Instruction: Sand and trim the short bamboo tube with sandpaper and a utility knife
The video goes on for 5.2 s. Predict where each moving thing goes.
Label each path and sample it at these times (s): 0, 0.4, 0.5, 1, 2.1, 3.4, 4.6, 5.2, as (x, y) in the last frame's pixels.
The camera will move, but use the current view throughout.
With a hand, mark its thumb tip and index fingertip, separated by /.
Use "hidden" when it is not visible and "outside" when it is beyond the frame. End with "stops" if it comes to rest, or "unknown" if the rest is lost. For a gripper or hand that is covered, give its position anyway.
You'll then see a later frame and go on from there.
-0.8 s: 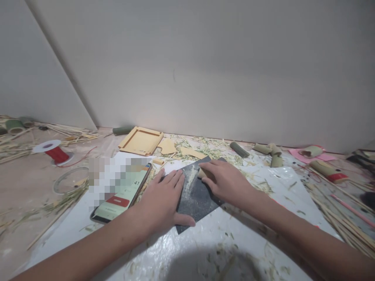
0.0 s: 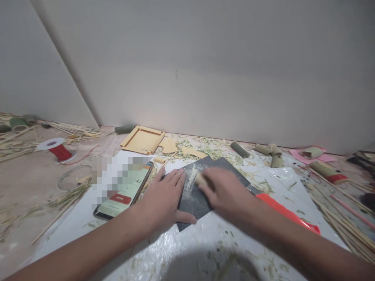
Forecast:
short pale bamboo tube: (202, 180) (202, 175) (206, 171) (204, 170) (199, 174) (188, 162) (190, 166) (190, 168)
right hand: (202, 184)/(207, 189) (203, 180)/(208, 187) (204, 179)/(209, 186) (205, 170)/(206, 172) (200, 171)/(194, 174) (223, 180)/(224, 166) (216, 165)/(230, 163) (213, 169)/(217, 165)

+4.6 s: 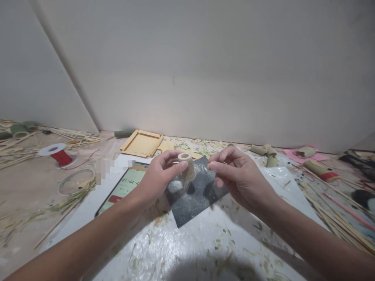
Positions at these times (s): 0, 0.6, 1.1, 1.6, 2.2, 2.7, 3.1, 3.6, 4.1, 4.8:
short pale bamboo tube: (187, 167) (188, 169) (188, 169) (188, 170) (188, 170) (188, 171) (188, 171) (179, 181) (180, 196) (179, 203)
left hand: (189, 161)/(188, 155) (191, 164)/(191, 158) (191, 165)/(191, 159) (192, 165)/(191, 160) (191, 165)/(190, 160) (191, 166)/(191, 160) (192, 165)/(191, 161) (197, 179)/(196, 177) (209, 189)/(214, 188) (214, 196)/(222, 195)
right hand: (210, 165)/(223, 163) (209, 169)/(211, 165) (210, 177)/(214, 170) (209, 176)/(215, 172) (224, 177)/(224, 174) (225, 176)/(226, 177) (219, 178)/(219, 177) (207, 176)/(205, 180) (212, 186)/(208, 189) (215, 192)/(214, 194)

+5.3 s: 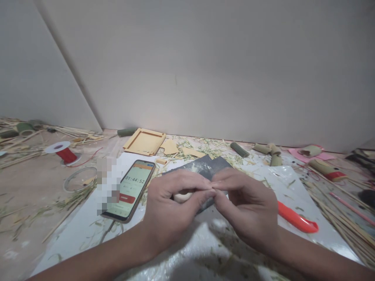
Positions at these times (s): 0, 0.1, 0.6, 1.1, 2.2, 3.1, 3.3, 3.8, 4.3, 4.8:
short pale bamboo tube: (183, 197) (183, 194) (185, 182) (198, 180) (211, 168) (267, 224) (233, 144) (240, 171) (211, 172) (205, 174)
dark gray sandpaper sheet: (199, 188) (199, 188) (199, 188) (199, 188) (199, 188) (227, 152) (238, 129) (207, 176) (199, 181) (199, 181)
left hand: (213, 190)/(216, 194) (211, 189)/(214, 193) (189, 166)/(188, 157) (202, 186)/(199, 159) (197, 220)/(192, 167) (188, 152)/(199, 152) (195, 127)/(204, 127) (187, 188)/(198, 189) (205, 223)/(206, 201) (204, 226)/(205, 199)
right hand: (215, 189)/(213, 194) (214, 187)/(213, 191) (207, 170)/(212, 177) (198, 183)/(190, 162) (206, 171)/(209, 165) (261, 235)/(250, 235) (220, 164)/(208, 160) (234, 177)/(223, 163) (209, 177)/(209, 171) (205, 176)/(204, 170)

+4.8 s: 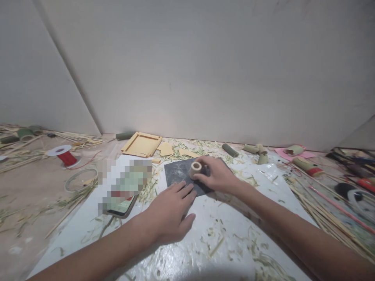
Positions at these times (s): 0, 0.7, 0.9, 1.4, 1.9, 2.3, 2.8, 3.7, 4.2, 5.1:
short pale bamboo tube: (196, 171) (186, 170) (182, 175) (187, 176) (180, 172) (179, 172) (179, 174) (177, 168) (179, 171) (177, 168)
dark gray sandpaper sheet: (189, 177) (202, 186) (193, 185) stops
red-orange utility knife: (262, 200) (262, 200) (270, 209) (239, 181) (209, 175) (208, 177) (207, 178) (210, 168) (206, 172) (206, 172)
left hand: (195, 216)/(197, 194) (198, 173)/(197, 172) (189, 158)/(190, 170) (198, 184)/(196, 172) (196, 180)/(187, 176) (195, 182)/(178, 181) (192, 184)/(175, 183) (199, 176)/(177, 177) (200, 182)/(186, 179) (201, 178)/(181, 177)
right hand: (196, 173)/(196, 167) (214, 175)/(216, 172) (251, 197)/(259, 195) (222, 177)/(219, 174) (199, 176)/(207, 179) (199, 181)/(206, 183) (200, 182)/(207, 185) (198, 165)/(211, 174) (194, 171)/(204, 179) (194, 170)/(204, 179)

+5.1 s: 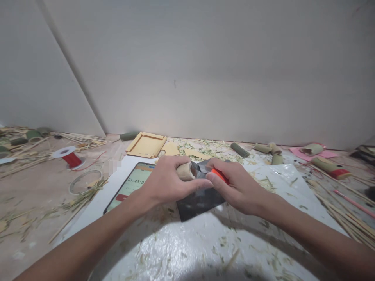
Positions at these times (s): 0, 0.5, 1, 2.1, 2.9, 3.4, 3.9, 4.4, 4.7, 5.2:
red-orange utility knife: (220, 176) (219, 177) (220, 184) (220, 186) (228, 169) (219, 184) stops
left hand: (214, 183)/(190, 181) (210, 188)/(193, 182) (203, 194)/(181, 185) (207, 195)/(178, 185) (205, 183)/(176, 181) (204, 193)/(180, 184) (207, 197)/(179, 185) (209, 192)/(180, 185) (212, 202)/(183, 187) (207, 195)/(180, 186)
right hand: (205, 174)/(215, 183) (205, 174)/(215, 184) (205, 187)/(223, 191) (207, 189)/(226, 192) (214, 163)/(228, 173) (206, 186)/(219, 190) (205, 188)/(220, 192) stops

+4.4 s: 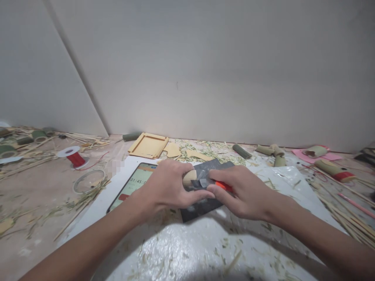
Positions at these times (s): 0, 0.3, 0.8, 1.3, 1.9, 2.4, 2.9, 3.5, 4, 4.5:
red-orange utility knife: (223, 187) (223, 187) (222, 187) (227, 169) (221, 186) stops
left hand: (212, 193)/(183, 186) (214, 203)/(185, 187) (209, 196)/(182, 187) (211, 186)/(180, 182) (206, 194)/(182, 184) (207, 198)/(181, 186) (209, 201)/(181, 186) (210, 199)/(180, 186) (210, 191)/(179, 183) (208, 197)/(181, 185)
right hand: (208, 189)/(225, 194) (209, 190)/(226, 194) (209, 190)/(225, 194) (214, 169)/(228, 176) (208, 188)/(224, 193) (209, 190)/(225, 194) (210, 193)/(226, 196) (210, 191)/(226, 194) (210, 183)/(224, 188) (207, 190)/(225, 195)

